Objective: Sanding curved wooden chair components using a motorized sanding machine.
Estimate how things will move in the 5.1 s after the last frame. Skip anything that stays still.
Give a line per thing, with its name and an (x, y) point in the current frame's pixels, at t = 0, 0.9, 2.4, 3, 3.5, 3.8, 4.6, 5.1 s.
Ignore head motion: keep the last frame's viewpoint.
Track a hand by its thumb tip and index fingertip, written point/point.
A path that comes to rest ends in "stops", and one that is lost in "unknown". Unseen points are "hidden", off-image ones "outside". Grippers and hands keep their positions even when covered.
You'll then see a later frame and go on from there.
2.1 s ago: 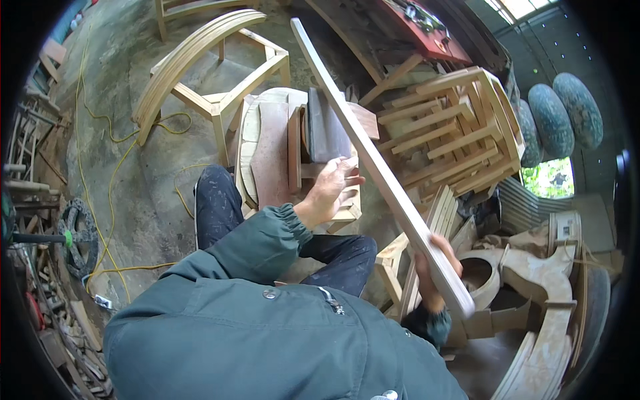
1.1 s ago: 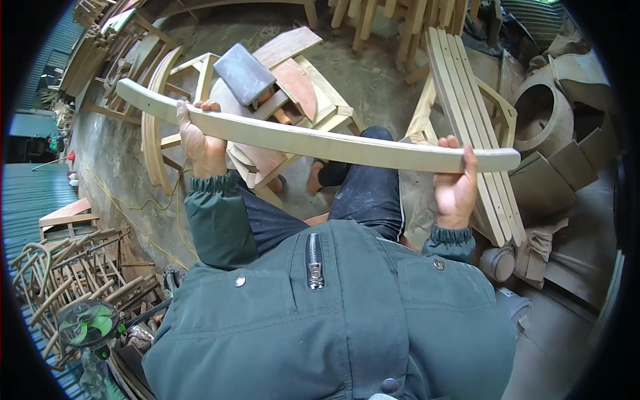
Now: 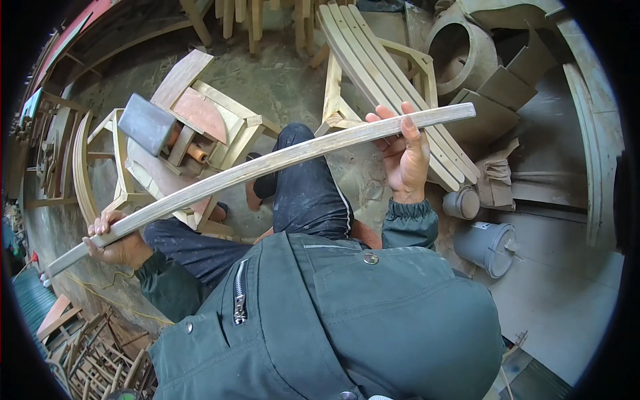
curved wooden chair slat: (268, 164) (223, 22) (128, 100) (184, 145) (132, 119) (119, 109) (181, 115) (126, 111)
left hand: (86, 241)/(94, 238) (181, 151)/(193, 127) (126, 94)/(113, 94) (188, 145)/(158, 129) (169, 183)/(145, 178) (164, 201)/(151, 197) (188, 189)/(182, 181) (177, 189)/(173, 182)
right hand: (409, 118)/(404, 105) (297, 138)/(296, 84) (168, 97)/(149, 87) (348, 210)/(308, 177) (202, 142)/(177, 111) (145, 113)/(134, 91) (307, 216)/(307, 194) (154, 122)/(156, 108)

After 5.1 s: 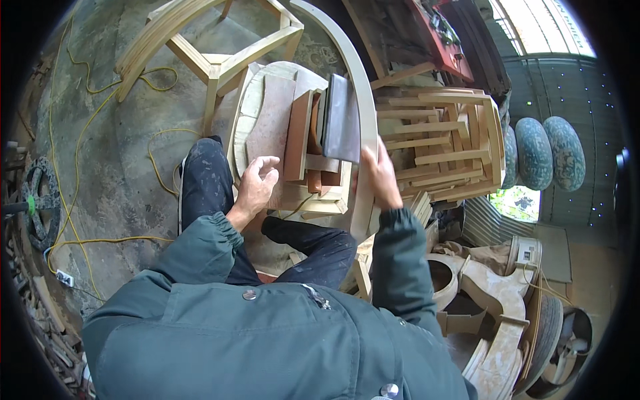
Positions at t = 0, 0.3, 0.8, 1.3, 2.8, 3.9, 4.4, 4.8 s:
curved wooden chair slat: (365, 100) (360, 95) (384, 185) (361, 109) (342, 224) (338, 212) (324, 205) (344, 196)
left hand: (275, 172)/(276, 161) (275, 173)/(276, 162) (271, 179)/(273, 170) (267, 172)/(269, 164) (374, 183)/(370, 191) (275, 120)/(303, 144) (289, 160)/(337, 183) (359, 195)/(357, 177)
right hand: (365, 150)/(367, 137) (361, 133)/(379, 110) (361, 320)/(394, 301) (373, 210)/(396, 182) (352, 323)/(361, 316) (386, 317)/(390, 308) (341, 295)/(350, 289) (339, 306)/(345, 292)

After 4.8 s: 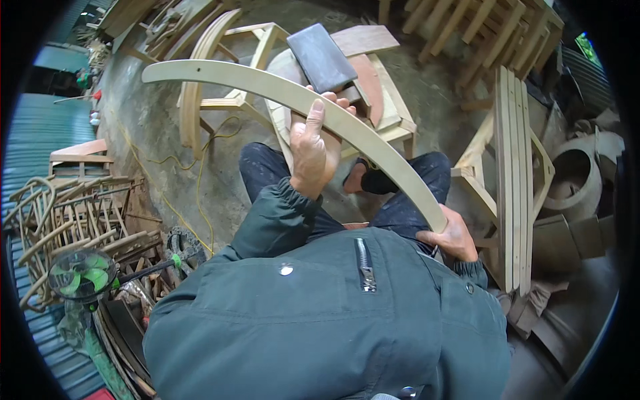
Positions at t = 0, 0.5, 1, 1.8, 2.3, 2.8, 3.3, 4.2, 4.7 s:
curved wooden chair slat: (325, 113) (367, 146) (379, 151) (378, 165) (334, 152) (380, 183) (373, 169) (367, 154) (347, 111)
left hand: (315, 103)/(317, 92) (242, 98)/(268, 90) (248, 105)/(257, 100) (228, 107)/(248, 101) (270, 83)/(295, 81) (348, 104)/(319, 76) (330, 72)/(314, 51) (323, 64)/(308, 43) (307, 24)/(298, 8)
right hand: (421, 234)/(428, 216) (456, 223)/(453, 215) (469, 215)/(466, 216) (451, 230)/(466, 216) (429, 274)/(427, 238) (463, 299)/(471, 289) (457, 289)/(465, 272) (466, 280)/(476, 264) (443, 242)/(436, 221)

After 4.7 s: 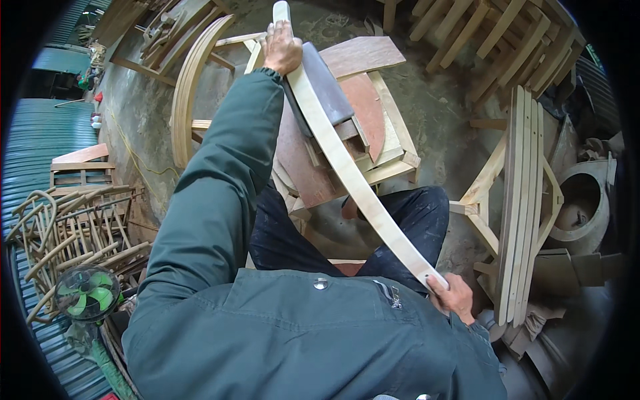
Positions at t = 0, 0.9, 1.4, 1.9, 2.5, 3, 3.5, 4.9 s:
curved wooden chair slat: (338, 155) (334, 136) (307, 93) (285, 40) (282, 29) (306, 81) (329, 103) (378, 224)
left hand: (295, 39)/(285, 20) (333, 102)/(313, 73) (308, 62)/(291, 39) (289, 18)/(269, 5) (289, 12)/outside (332, 87)/(306, 60) (373, 174)/(341, 137) (340, 158)/(360, 151)
right hand: (434, 290)/(428, 276) (408, 263)/(406, 244) (379, 224)/(371, 202) (333, 135)/(318, 111) (315, 86)/(300, 65) (379, 204)/(365, 179) (413, 253)/(419, 214) (466, 371)/(483, 337)

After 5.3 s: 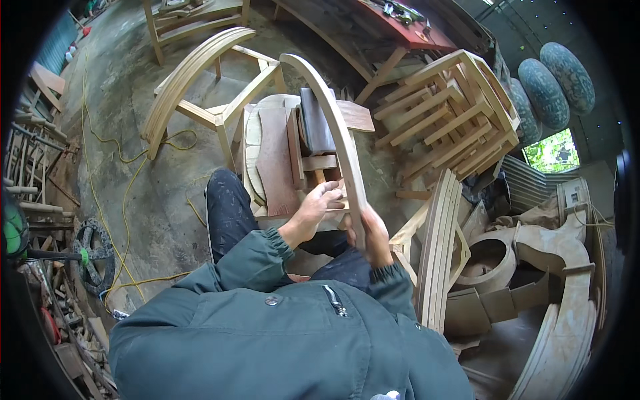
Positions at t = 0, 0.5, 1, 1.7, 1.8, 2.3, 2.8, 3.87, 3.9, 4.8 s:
curved wooden chair slat: (340, 130) (328, 115) (382, 189) (328, 82) (329, 86) (378, 178) (373, 231) (329, 109) (331, 112) (367, 174)
left hand: (337, 189)/(341, 185) (308, 180)/(314, 179) (359, 183)/(373, 190) (303, 176)/(308, 173) (299, 175)/(305, 172) (339, 176)/(342, 179) (374, 200)/(372, 200) (314, 175)/(321, 176) (318, 176)/(325, 178) (440, 151)/(437, 167)
right hand: (364, 209)/(351, 207) (337, 178)/(342, 158) (403, 344)/(401, 323) (331, 141)/(338, 131) (328, 135)/(344, 122) (403, 321)/(408, 300) (405, 383)/(418, 350) (350, 176)/(347, 158) (357, 195)/(355, 175) (381, 310)/(384, 293)

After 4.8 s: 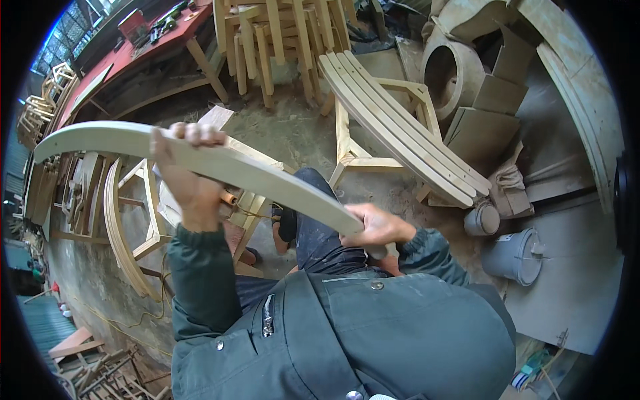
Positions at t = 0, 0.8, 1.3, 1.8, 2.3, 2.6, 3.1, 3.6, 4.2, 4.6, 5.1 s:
curved wooden chair slat: (225, 165) (408, 110) (404, 118) (417, 130) (410, 131) (408, 130) (401, 118) (395, 111) (397, 112) (410, 127) (410, 127)
left hand: (166, 130)/(185, 133) (263, 213)/(266, 208) (265, 214)/(267, 209) (270, 208)/(272, 205) (284, 213)/(286, 210) (284, 211)/(286, 209) (279, 214)/(279, 211) (266, 224)/(267, 221) (261, 226)/(262, 222) (256, 225)/(259, 221) (265, 219)/(267, 215)
right hand: (346, 247)/(336, 228) (422, 149)/(432, 145) (406, 125)/(415, 119) (436, 138)/(446, 131) (489, 186)/(485, 186) (483, 187)/(481, 186) (455, 148)/(463, 142) (407, 130)/(414, 120) (407, 133)/(417, 119) (402, 156)/(411, 143) (477, 198)/(485, 207)

